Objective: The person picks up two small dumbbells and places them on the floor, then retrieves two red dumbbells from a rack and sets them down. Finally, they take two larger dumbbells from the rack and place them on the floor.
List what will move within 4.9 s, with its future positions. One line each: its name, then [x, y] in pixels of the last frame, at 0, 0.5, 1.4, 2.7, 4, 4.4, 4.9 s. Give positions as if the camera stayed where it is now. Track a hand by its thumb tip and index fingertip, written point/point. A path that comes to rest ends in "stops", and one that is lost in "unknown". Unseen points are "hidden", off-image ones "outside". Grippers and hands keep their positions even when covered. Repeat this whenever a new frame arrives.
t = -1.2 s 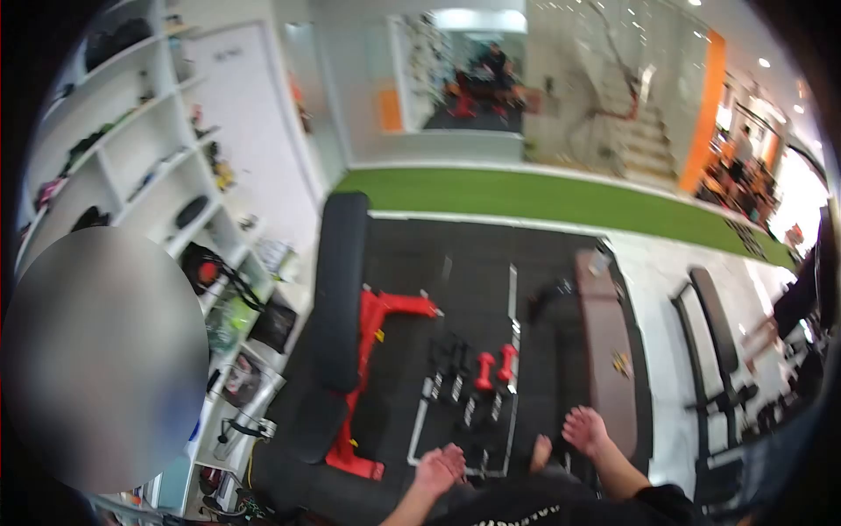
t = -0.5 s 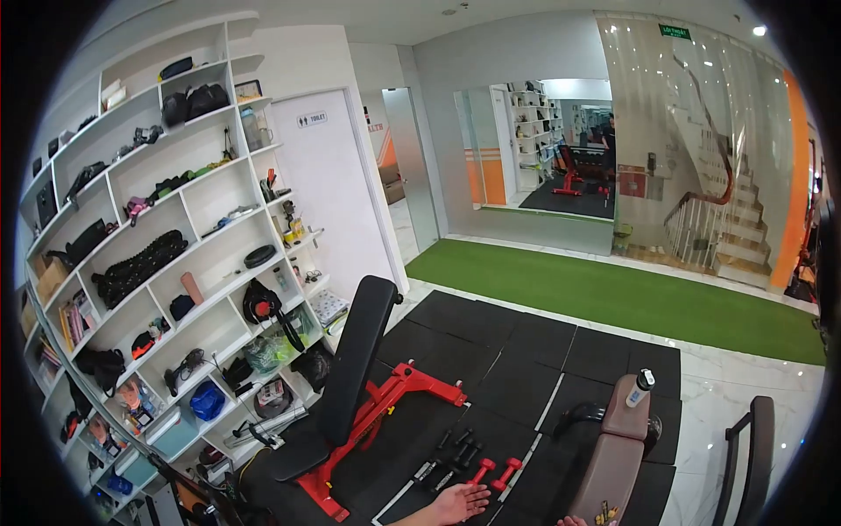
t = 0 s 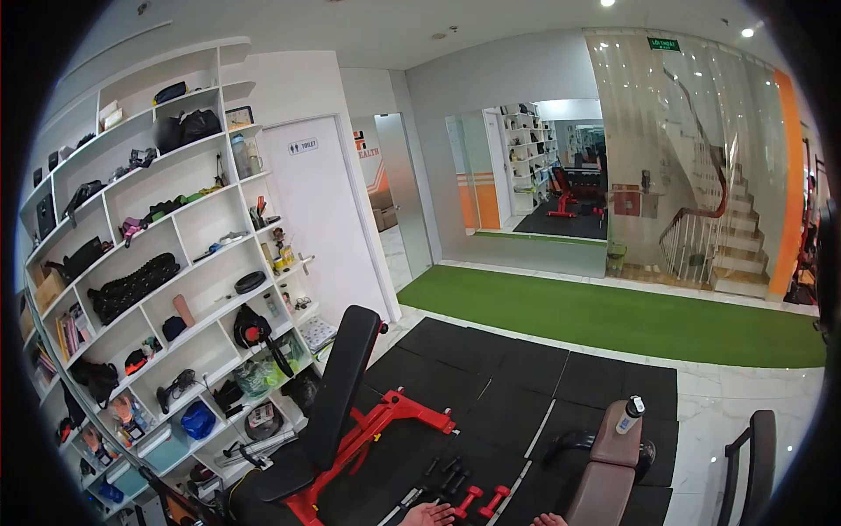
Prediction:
left hand: [433, 504]/[448, 506] [434, 477]/[445, 477] [442, 451]/[455, 449] [415, 467]/[425, 463] [505, 332]/[513, 332] [524, 302]/[531, 302] [539, 271]/[545, 271]
right hand: [554, 513]/[546, 514] [531, 487]/[525, 490] [522, 435]/[519, 438] [515, 427]/[509, 433] [567, 333]/[562, 336] [578, 315]/[573, 316] [584, 280]/[580, 281]

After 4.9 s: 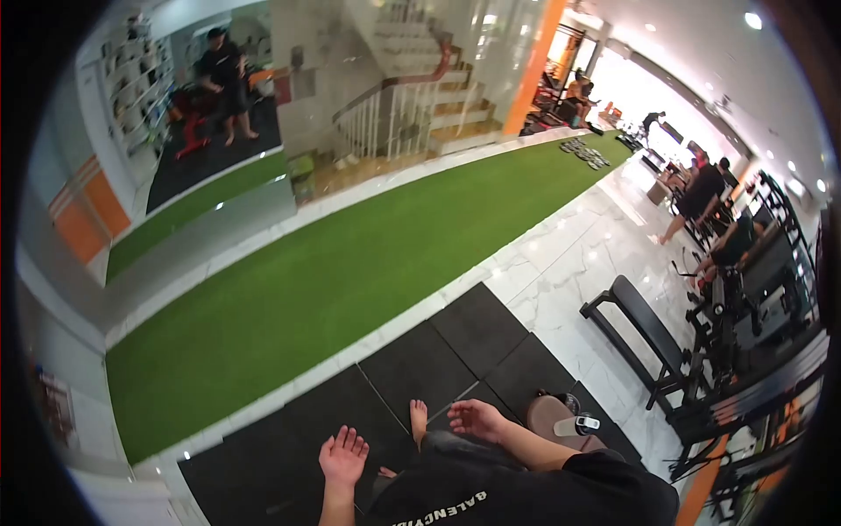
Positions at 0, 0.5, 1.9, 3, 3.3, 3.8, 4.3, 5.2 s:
left hand: [332, 437]/[345, 429] [328, 307]/[341, 302] unknown
right hand: [464, 403]/[454, 408] [429, 284]/[421, 290] unknown

